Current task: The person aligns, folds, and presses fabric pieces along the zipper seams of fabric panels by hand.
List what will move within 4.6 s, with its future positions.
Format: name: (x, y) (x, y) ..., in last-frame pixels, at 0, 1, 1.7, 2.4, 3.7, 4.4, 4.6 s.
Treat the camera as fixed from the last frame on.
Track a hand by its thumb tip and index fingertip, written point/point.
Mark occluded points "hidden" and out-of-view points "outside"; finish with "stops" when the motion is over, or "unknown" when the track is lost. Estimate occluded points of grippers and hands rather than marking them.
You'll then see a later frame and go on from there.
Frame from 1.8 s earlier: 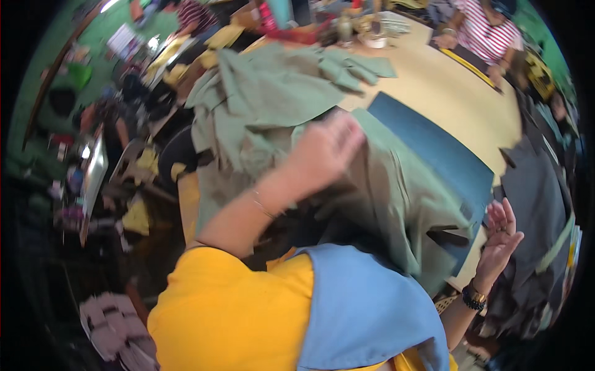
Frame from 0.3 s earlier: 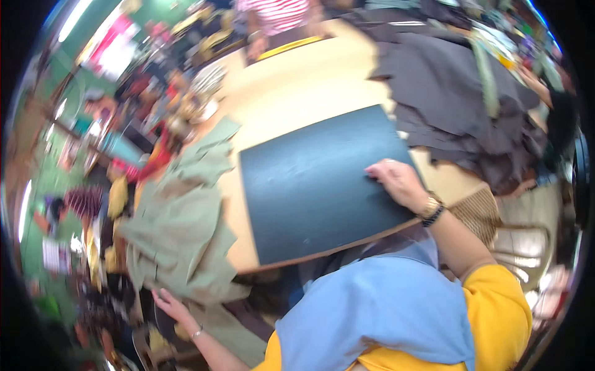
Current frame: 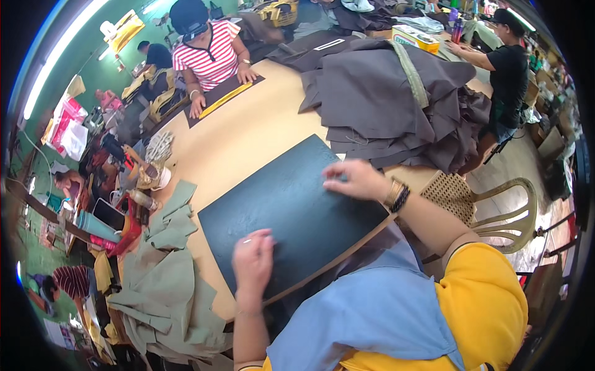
dark gray fabric panel with green zipper: (377, 93) (318, 184) (292, 194) (263, 225) (253, 185) (253, 199) (252, 199)
left hand: (269, 238)/(269, 241) (289, 237)/(287, 222) (309, 239)/(304, 215) (212, 222)/(195, 195) (267, 237)/(247, 213) (281, 251)/(249, 233) (263, 249)/(232, 235)
right hand: (327, 185)/(326, 174) (293, 267)/(272, 270) (320, 239)/(290, 237) (286, 156)/(252, 156) (311, 198)/(302, 178) (324, 229)/(313, 196) (324, 230)/(313, 197)

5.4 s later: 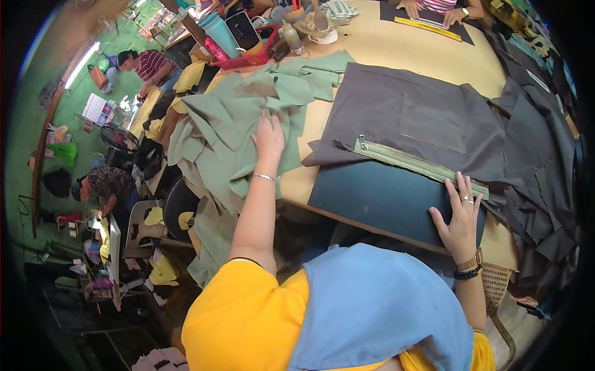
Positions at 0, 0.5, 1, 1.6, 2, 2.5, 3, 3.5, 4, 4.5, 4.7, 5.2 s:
sage green fabric piece: (232, 130) (359, 132) (367, 160) (383, 160) (393, 161) (423, 167) (454, 226) (418, 269) (413, 270) (431, 264) (433, 251) (429, 257)
left hand: (279, 113)/(265, 112) (301, 112)/(309, 93) (243, 118)/(262, 100) (299, 128)/(323, 125) (292, 132)/(299, 116) (359, 176)/(378, 173) (388, 270)/(404, 256) (371, 299)/(384, 291) (374, 300)/(394, 292) (391, 298)/(392, 288) (402, 277)/(371, 268) (393, 276)/(390, 272)
right hand: (435, 211)/(449, 180) (434, 209)/(456, 175) (449, 169)/(452, 148) (407, 206)/(417, 176) (423, 198)/(427, 187) (409, 222)/(415, 214) (368, 284)/(362, 240) (400, 234)/(363, 239) (393, 261)/(380, 247) (397, 273)/(393, 256) (406, 261)/(406, 251) (406, 264)/(406, 247)

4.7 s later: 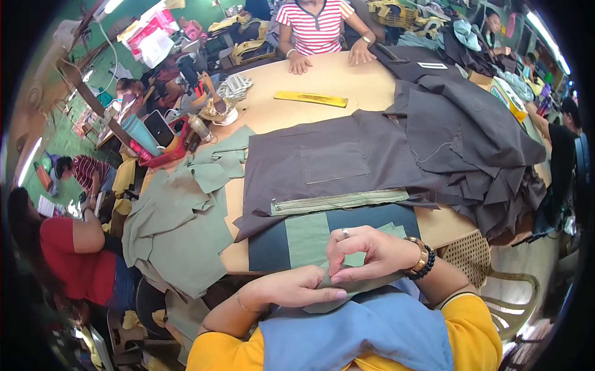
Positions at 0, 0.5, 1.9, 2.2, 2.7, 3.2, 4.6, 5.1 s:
sage green fabric piece: (353, 264) (354, 269) (341, 253) (335, 252) (338, 252) (337, 249) (338, 249) (343, 249)
left hand: (344, 295)/(318, 299) (337, 298)/(335, 296) (287, 250)/(273, 245) (278, 238)/(275, 230) (339, 209)/(339, 205) (305, 183)/(306, 184) (298, 186)/(295, 188) (307, 198)/(303, 191)
right hand: (335, 281)/(333, 274) (340, 284)/(335, 271) (371, 224)/(378, 222) (367, 228)/(370, 217) (362, 223)/(366, 218) (363, 223)/(368, 219) (360, 225)/(366, 221) (356, 225)/(362, 219)

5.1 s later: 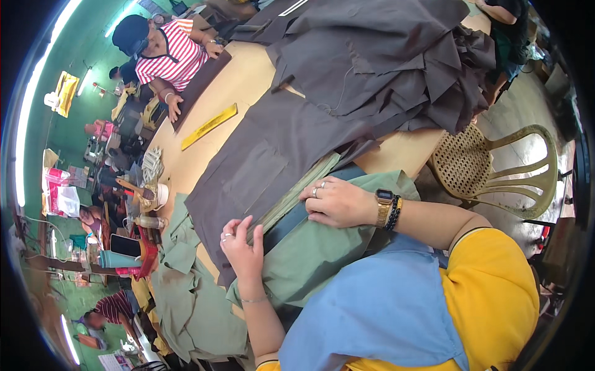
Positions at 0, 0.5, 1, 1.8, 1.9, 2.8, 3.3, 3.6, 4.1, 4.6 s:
sage green fabric piece: (316, 249) (316, 249) (317, 247) (312, 251) (311, 252) (303, 286) (293, 264) (310, 249) (310, 240) (307, 243)
left hand: (256, 226)/(249, 222) (285, 239)/(282, 239) (280, 236)/(281, 229) (284, 240)/(281, 237) (282, 242)/(279, 240) (243, 333)/(252, 330) (252, 278)/(235, 259) (279, 234)/(277, 229) (274, 221)/(270, 224) (272, 221)/(267, 224)
right hand: (312, 220)/(313, 210) (321, 209)/(324, 204) (320, 204)/(323, 197) (317, 213)/(317, 205) (316, 216)/(318, 208) (301, 251)/(304, 246) (300, 226)/(304, 218) (304, 213)/(309, 207) (301, 199)/(306, 192) (300, 199)/(306, 192)

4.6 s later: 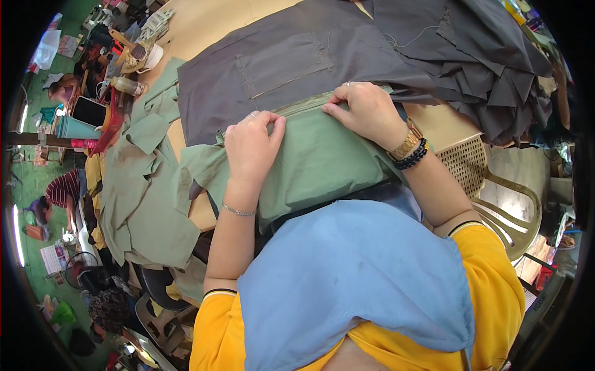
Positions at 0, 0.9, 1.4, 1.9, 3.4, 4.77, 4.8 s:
left hand: (281, 118)/(273, 119) (311, 133)/(302, 113) (338, 152)/(312, 114) (336, 146)/(319, 111) (334, 152)/(320, 113) (332, 149)/(313, 121) (334, 150)/(314, 119)
right hand: (328, 108)/(335, 104) (326, 108)/(335, 104) (346, 103)/(351, 98) (338, 116)/(339, 111) (347, 115)/(350, 109) (341, 106)/(345, 100) (342, 105)/(346, 99)

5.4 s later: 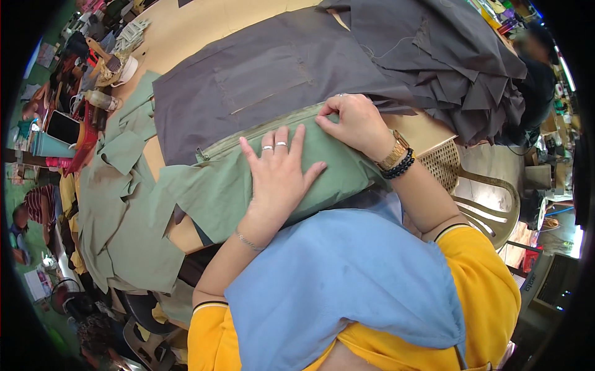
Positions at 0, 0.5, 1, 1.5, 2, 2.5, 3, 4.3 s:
sage green fabric piece: (288, 176) (294, 171) (295, 170) (295, 167) (298, 166) (297, 164) (299, 163) (291, 169)
left hand: (322, 164)/(298, 126) (339, 167)/(312, 122) (342, 168)/(316, 121) (353, 162)/(325, 114) (352, 162)/(329, 114) (366, 154)/(341, 109) (368, 157)/(346, 109) (309, 164)/(282, 130)
right hand: (321, 119)/(326, 114) (340, 116)/(345, 110) (342, 110)/(346, 108) (352, 106)/(358, 105) (360, 105)/(361, 100) (358, 104)/(361, 98) (369, 101)/(370, 99) (352, 122)/(362, 112)

